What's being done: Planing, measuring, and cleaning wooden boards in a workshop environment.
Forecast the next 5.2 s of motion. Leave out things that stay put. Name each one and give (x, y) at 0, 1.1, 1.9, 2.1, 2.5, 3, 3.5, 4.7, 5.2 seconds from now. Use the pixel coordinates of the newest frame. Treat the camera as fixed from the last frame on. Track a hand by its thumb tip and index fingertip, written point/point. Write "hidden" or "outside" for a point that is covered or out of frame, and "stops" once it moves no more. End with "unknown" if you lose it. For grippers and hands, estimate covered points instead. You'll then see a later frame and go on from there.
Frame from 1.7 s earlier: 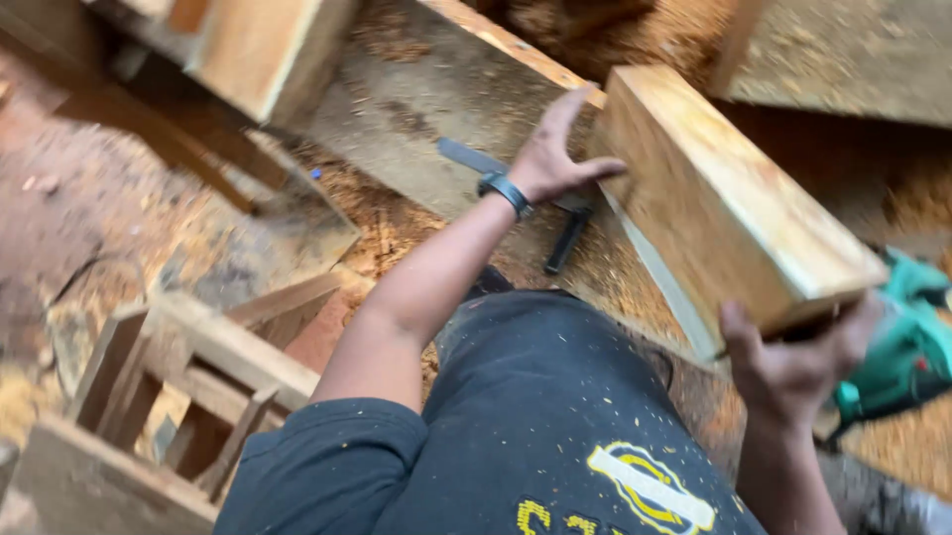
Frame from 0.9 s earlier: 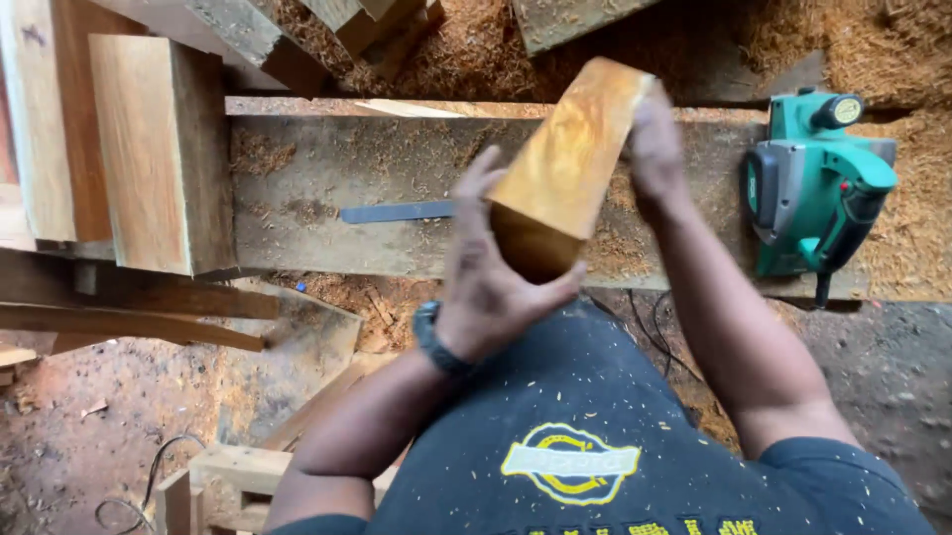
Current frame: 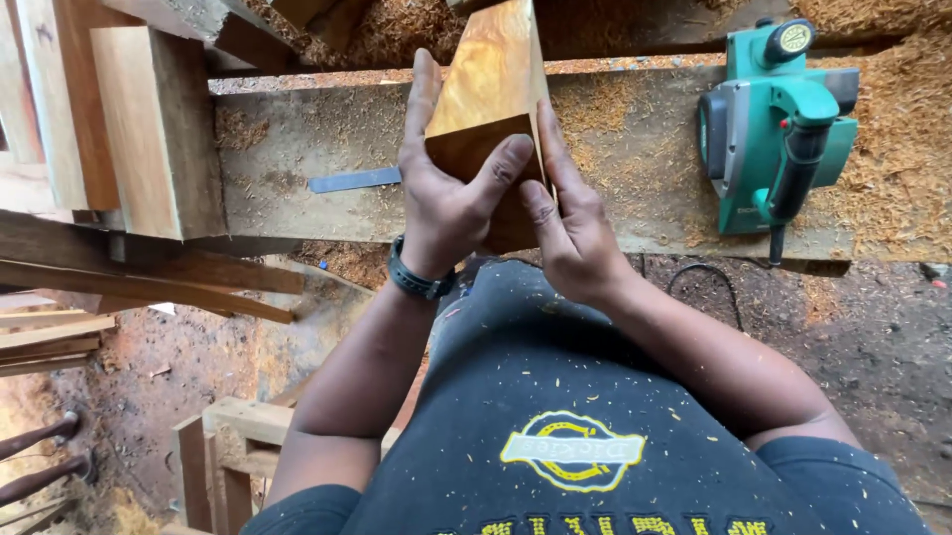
planed golden wood block with pale edge: (491, 119) (483, 141) (476, 137) (461, 137) (384, 185) (369, 167) (210, 205) outside (53, 119)
left hand: (518, 143)/(422, 59) (534, 156)/(380, 88) (534, 148)/(379, 84) (540, 155)/(386, 73) (338, 236)/(269, 209) (269, 245)/(305, 222) (152, 286)/(208, 261) (53, 172)/outside (130, 98)/(54, 59)
right hand: (530, 185)/(543, 110) (550, 181)/(533, 134) (544, 177)/(524, 147) (519, 198)/(506, 141) (514, 108)/(532, 60) (448, 91)/(455, 68) (280, 137)/(264, 100) outside outside

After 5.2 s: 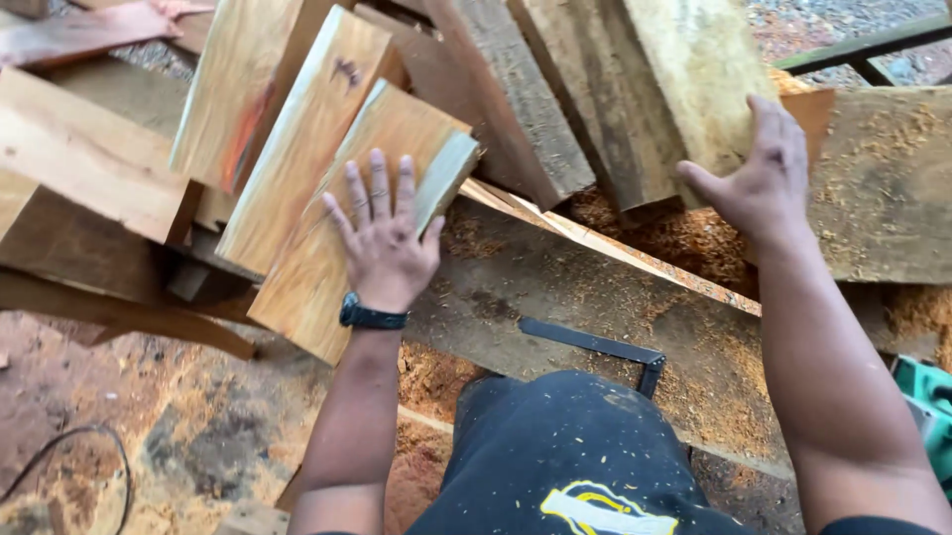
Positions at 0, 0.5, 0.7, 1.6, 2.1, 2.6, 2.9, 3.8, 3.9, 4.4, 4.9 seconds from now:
narrow weathered grey plank: (506, 92) (506, 92) (504, 81) (551, 49) (551, 49) (551, 49) (551, 49) hidden hidden hidden hidden
rough yellowish wood block: (699, 74) (699, 74) (699, 74) (699, 74) (620, 84) (581, 123) (539, 51) (507, 22) (520, 61) stops
green electric planer: (925, 409) (925, 409) (925, 409) (925, 409) (925, 409) (925, 409) (925, 409) (925, 409) (925, 409) (920, 435) outside
left hand: (444, 218)/(401, 158) (441, 218)/(404, 159) (439, 219)/(403, 159) (444, 217)/(405, 158) (474, 219)/(420, 164) (678, 184)/(617, 151) (617, 116)/(569, 82) (558, 79)/(518, 19) (607, 106)/(581, 33) (823, 319)/(818, 277) (814, 383)/(791, 353)
right hand: (679, 164)/(754, 94) (572, 171)/(604, 110) (535, 192)/(570, 145) (611, 132)/(695, 55) (652, 171)/(749, 93) (650, 261)/(700, 185) (605, 195)/(646, 126) (618, 250)/(622, 215) (673, 301)/(674, 278) outside outside

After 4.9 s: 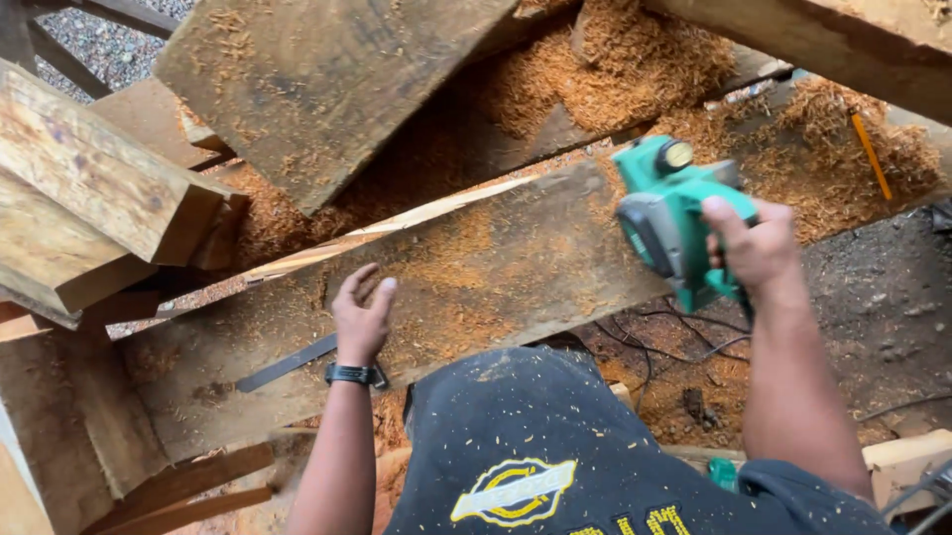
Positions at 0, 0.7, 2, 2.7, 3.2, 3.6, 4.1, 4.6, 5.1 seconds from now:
green electric planer: (684, 220) (783, 171) stops
wide rough wooden board: (327, 74) (327, 74) (405, 130) (466, 256) (465, 257) (483, 244) (476, 260) (480, 272) (499, 259)
left hand: (392, 280)/(377, 263) (263, 199)/(245, 203) (251, 158)/(263, 180) (353, 256)/(334, 263) (356, 271)/(315, 255) (387, 253)/(320, 233) (631, 336)/(611, 269) (473, 387)/(484, 369) (498, 367)/(512, 349)
right hand: (706, 197)/(707, 224) (806, 39)/(811, 34) (556, 96)/(529, 97) (596, 225)/(596, 230) (614, 221)/(603, 224) (621, 248)/(621, 241) (695, 239)/(688, 226) (595, 178)/(621, 196) (646, 310)/(654, 318)

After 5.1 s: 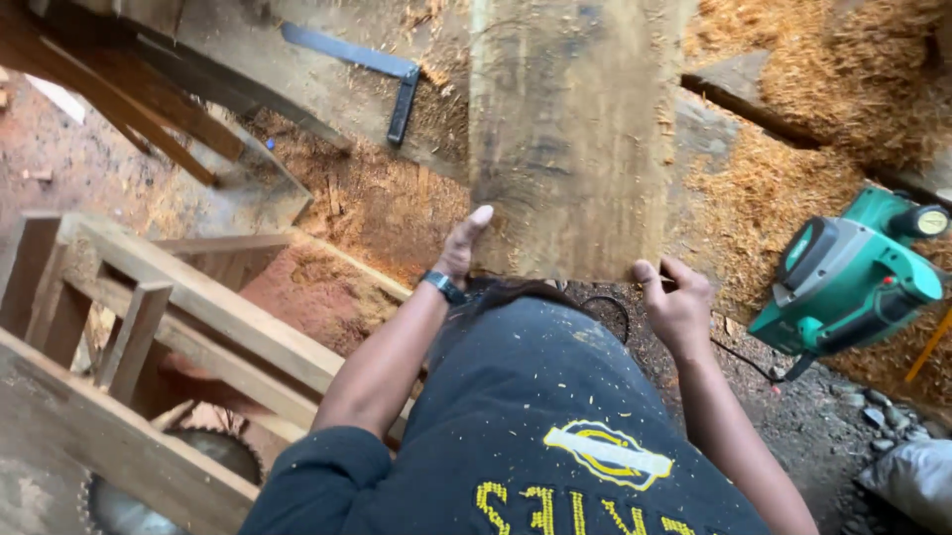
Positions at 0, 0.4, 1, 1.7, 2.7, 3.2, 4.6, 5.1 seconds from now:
wide rough wooden board: (573, 126) (551, 92) (651, 120) (640, 182) (599, 213) (587, 96) (600, 108) (600, 108)
left hand: (483, 215)/(504, 218) (469, 181)/(435, 137) (504, 253)/(474, 137) (479, 248)/(485, 237) (449, 241)/(461, 232) (475, 201)/(486, 204) (474, 154)/(455, 127) outside/(524, 10)
right hand: (640, 267)/(638, 280) (551, 278)/(559, 260) (742, 228)/(732, 208) (698, 270)/(702, 264) (739, 257)/(749, 266) (723, 45)/(753, 46) (852, 53)/(836, 60) (811, 60)/(816, 59)

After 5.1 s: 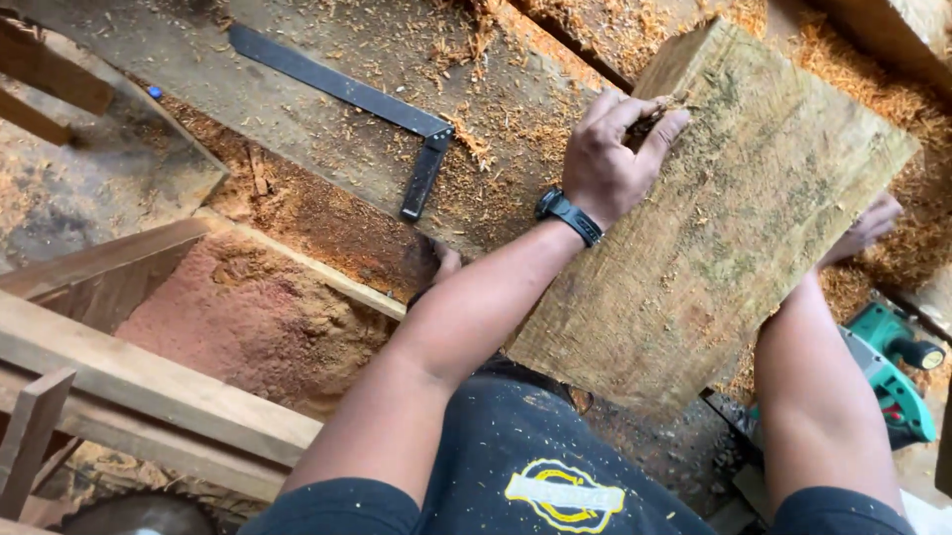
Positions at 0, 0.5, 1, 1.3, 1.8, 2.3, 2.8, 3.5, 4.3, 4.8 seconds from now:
clump of orange wood shavings: hidden (906, 215) (758, 192) (659, 176) (694, 237) (694, 237) (685, 245) (682, 327) (723, 138) (758, 108)
left hand: (681, 124)/(660, 112) (575, 192)/(565, 159) (576, 301)/(565, 251) (581, 268)/(554, 214) outside outside (735, 305)/(796, 251) (743, 375)/(778, 335) (799, 199)/(804, 126) (830, 147)/(782, 111)
right hand: (891, 175)/(898, 178) outside/(935, 213) (730, 95)/(804, 24) (655, 207)/(725, 121) (769, 412)/(776, 373) (675, 446)/(675, 422) (748, 430)/(759, 406) (800, 518)/(769, 478) (775, 491)/(746, 465) (777, 499)/(747, 470)

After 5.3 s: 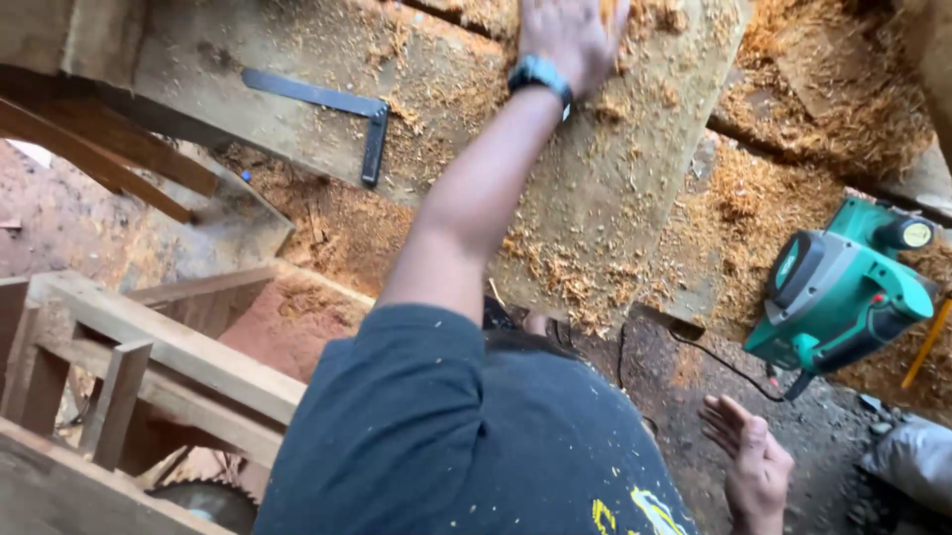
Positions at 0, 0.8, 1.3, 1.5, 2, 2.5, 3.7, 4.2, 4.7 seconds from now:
clump of orange wood shavings: hidden hidden (519, 11) (508, 27) (483, 61) stops
right hand: (755, 415)/(724, 394) (751, 422)/(722, 397) (763, 429)/(730, 406) (768, 430)/(737, 408) (717, 385)/(725, 363) (590, 228)/(578, 158) (554, 244)/(533, 188) (635, 6)/outside (630, 68)/outside

